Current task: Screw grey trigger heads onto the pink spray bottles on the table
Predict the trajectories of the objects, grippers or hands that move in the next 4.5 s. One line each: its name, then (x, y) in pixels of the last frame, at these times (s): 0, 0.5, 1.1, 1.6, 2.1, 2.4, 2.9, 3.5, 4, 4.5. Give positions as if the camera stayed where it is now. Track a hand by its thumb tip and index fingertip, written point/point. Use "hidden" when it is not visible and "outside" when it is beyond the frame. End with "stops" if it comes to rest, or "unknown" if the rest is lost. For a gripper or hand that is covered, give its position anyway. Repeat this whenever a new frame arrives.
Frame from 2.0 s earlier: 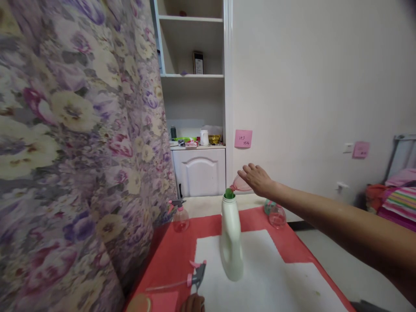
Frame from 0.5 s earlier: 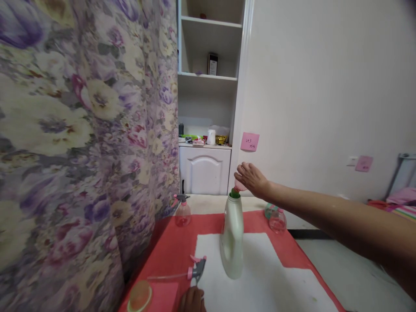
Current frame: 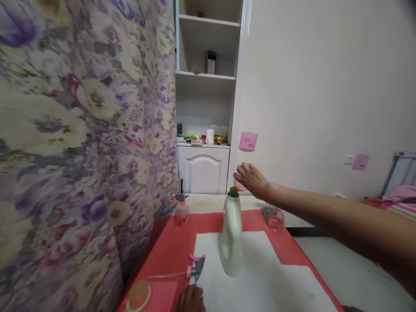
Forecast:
pink spray bottle: (242, 183) (246, 185) (262, 286) (259, 296) (260, 296) (257, 296) (257, 295) (258, 297) stops
grey trigger head with tube: (196, 268) (196, 268) (196, 268) (196, 268) (198, 260) (206, 245) (248, 239) (260, 254) (258, 259) (258, 257)
right hand: (247, 182)/(236, 177) (258, 186)/(243, 177) (263, 310)/(262, 266) outside/(261, 272) (259, 293)/(260, 274) outside/(260, 273) (257, 305)/(259, 271) outside/(258, 271) outside/(259, 271) outside/(259, 270)

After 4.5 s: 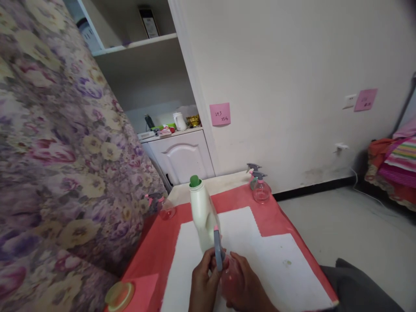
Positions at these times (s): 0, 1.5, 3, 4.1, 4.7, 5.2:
pink spray bottle: (231, 278) (223, 294) (223, 292) (227, 275) (228, 273) (227, 277)
left hand: (226, 262)/(224, 253) (213, 267)/(216, 256) (220, 253)/(221, 261) stops
right hand: (233, 302)/(231, 255) (224, 266)/(219, 260) (221, 264)/(218, 259) (221, 259)/(219, 257) stops

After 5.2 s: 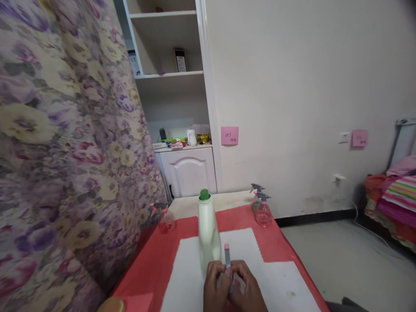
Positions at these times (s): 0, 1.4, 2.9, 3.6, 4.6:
pink spray bottle: (234, 296) (233, 302) (234, 308) (233, 307) outside
grey trigger head with tube: (228, 263) (229, 264) (229, 266) (230, 271) (229, 278)
left hand: (229, 267)/(226, 276) (231, 266)/(229, 276) (231, 267)/(229, 276) (225, 298)/(224, 284) outside/(227, 287)
right hand: (226, 278)/(225, 276) (228, 278)/(224, 276) (231, 278)/(226, 278) outside/(244, 290) outside/(245, 300)

